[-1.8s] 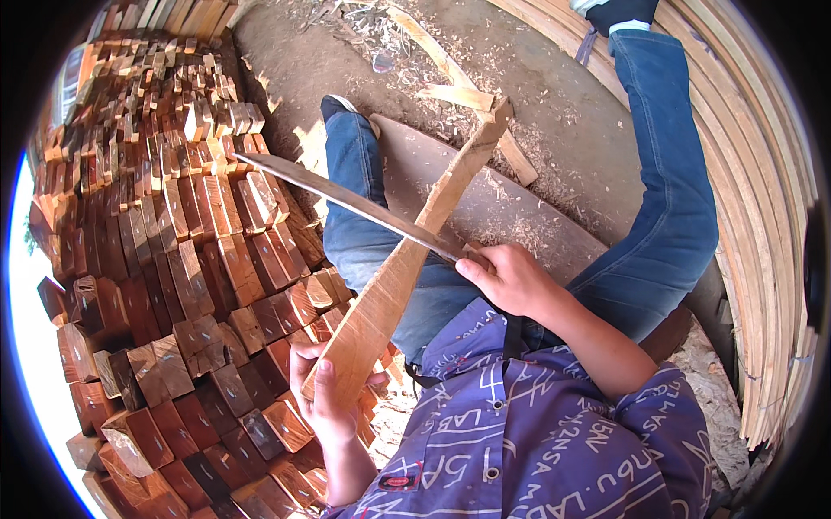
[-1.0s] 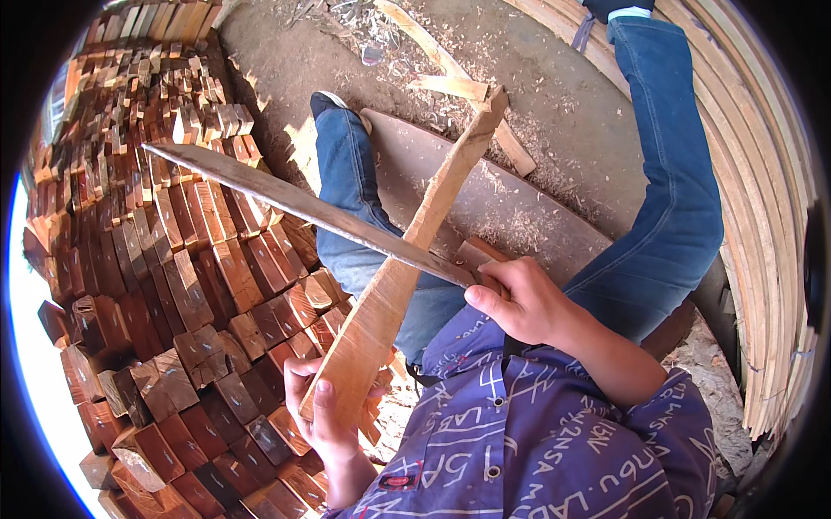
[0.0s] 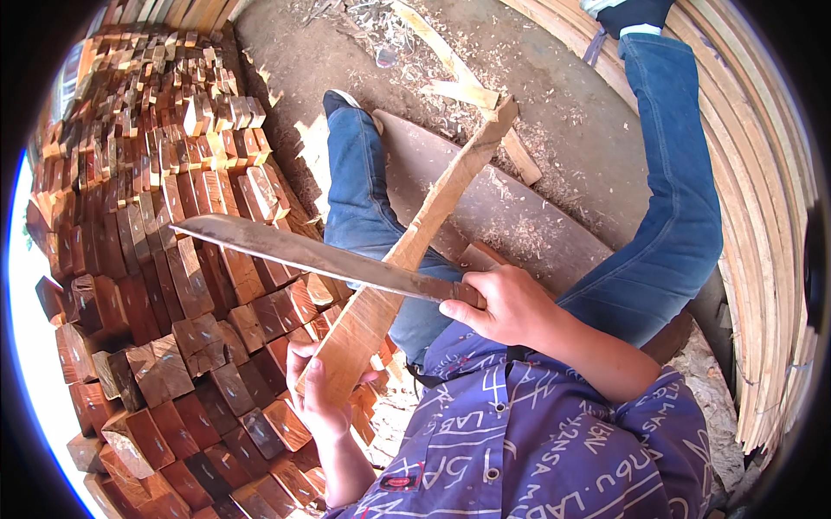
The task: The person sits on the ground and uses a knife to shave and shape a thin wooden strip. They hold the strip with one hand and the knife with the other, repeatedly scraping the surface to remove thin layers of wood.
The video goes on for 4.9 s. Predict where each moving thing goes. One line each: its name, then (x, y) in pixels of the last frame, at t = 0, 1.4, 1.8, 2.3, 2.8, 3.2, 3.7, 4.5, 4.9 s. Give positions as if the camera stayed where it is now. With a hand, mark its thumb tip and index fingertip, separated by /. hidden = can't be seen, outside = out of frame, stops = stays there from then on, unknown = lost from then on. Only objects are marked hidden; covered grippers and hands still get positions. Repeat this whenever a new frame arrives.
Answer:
long machete-style knife: (343, 265) (377, 233) (430, 188) (354, 228) (385, 219) (427, 161) (356, 249) (382, 237) (434, 187)
left hand: (310, 360)/(317, 350) (318, 360)/(327, 357) (321, 357)/(328, 356) (319, 357)/(327, 355) (326, 358)/(331, 357) (314, 352)/(323, 354) (318, 356)/(327, 360) (315, 354)/(327, 361) (324, 360)/(335, 366)
right hand: (447, 302)/(480, 300) (453, 276)/(483, 279) (492, 237)/(517, 251) (451, 263)/(480, 266) (468, 254)/(497, 259) (489, 224)/(511, 250) (444, 286)/(472, 289) (454, 272)/(485, 274) (488, 231)/(512, 243)

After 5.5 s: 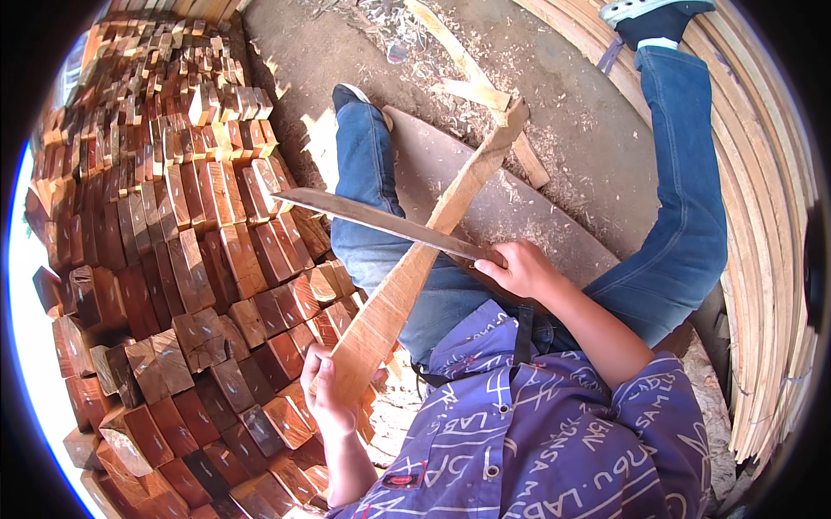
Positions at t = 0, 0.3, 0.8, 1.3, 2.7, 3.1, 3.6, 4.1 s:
long machete-style knife: (395, 227) (368, 258) (353, 269) (371, 224) (418, 202) (426, 194) (423, 185) (507, 145)
tapered carved wooden piece: (417, 262) (409, 259) (401, 262) (382, 268) stops
left hand: (321, 359)/(334, 363) (312, 353)/(329, 355) (309, 348)/(325, 348) (329, 339)/(342, 350) (341, 348)/(348, 349) (331, 346)/(341, 346) (329, 345)/(340, 343) (328, 342)/(337, 339)
right hand: (472, 267)/(494, 267) (462, 288)/(482, 285) (453, 294)/(488, 288) (469, 271)/(487, 269) (490, 263)/(510, 282) (492, 240)/(510, 252) (488, 233)/(506, 245) (539, 195)/(552, 230)

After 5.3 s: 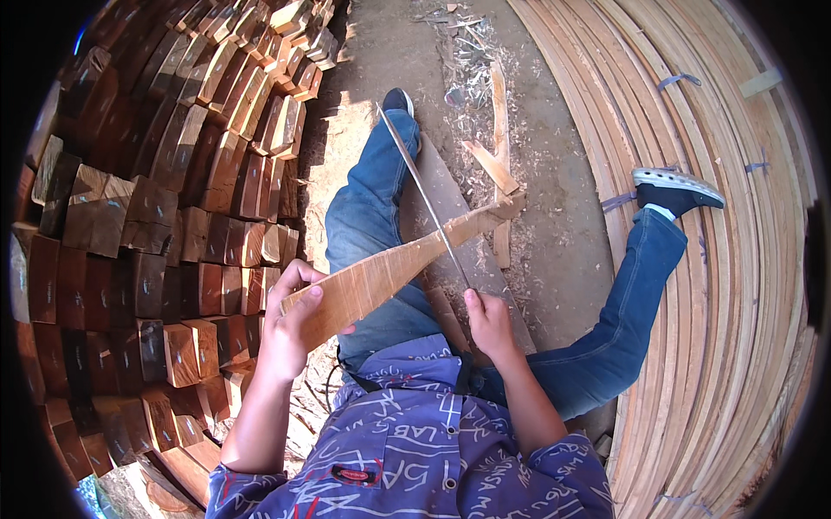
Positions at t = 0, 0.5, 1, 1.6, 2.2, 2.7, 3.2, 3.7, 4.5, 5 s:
long machete-style knife: (434, 215) (502, 222) (421, 207) (512, 220) (511, 224) (463, 216) (420, 214) (398, 229) (404, 227) (451, 223)
tapered carved wooden piece: (410, 258) (418, 260) (425, 256) (419, 252) (429, 252) (425, 249) (419, 247) (409, 259) (409, 257) (422, 263)
left hand: (317, 287)/(321, 290) (329, 291)/(331, 290) (325, 293)/(328, 294) (316, 287)/(321, 288) (329, 293)/(330, 293) (306, 284)/(311, 285) (300, 284)/(304, 287) (299, 299)/(303, 303) (304, 294)/(309, 297) (321, 308)/(323, 308)
right hand: (465, 291)/(470, 309) (503, 279)/(494, 308) (455, 283)/(460, 304) (512, 279)/(504, 310) (506, 286)/(496, 314) (481, 276)/(481, 299) (453, 282)/(457, 304) (439, 295)/(445, 313) (446, 288)/(456, 306) (476, 281)/(481, 301)

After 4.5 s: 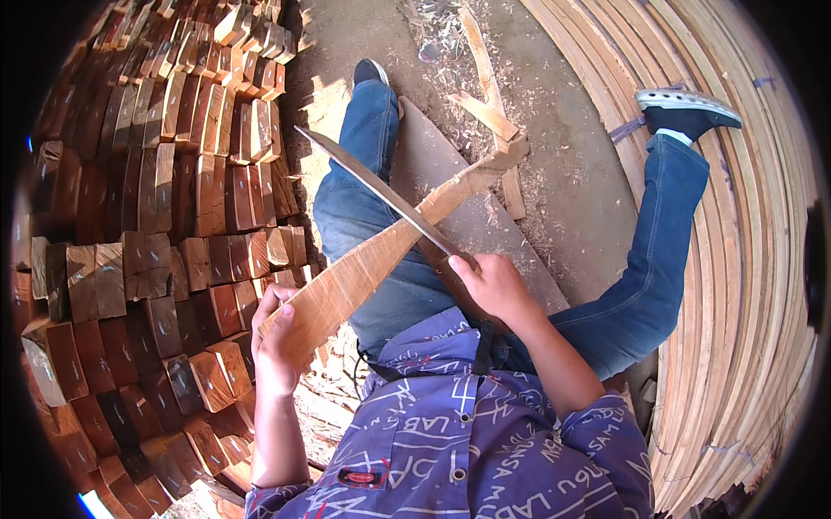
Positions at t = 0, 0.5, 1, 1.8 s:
long machete-style knife: (393, 202) (446, 186) (383, 186) (398, 197)
left hand: (291, 308)/(301, 307) (307, 321)/(315, 316) (287, 304)/(295, 300) (285, 299)/(295, 301)
right hand: (451, 260)/(468, 274) (484, 244)/(496, 262) (445, 254)/(463, 270) (445, 263)/(469, 269)

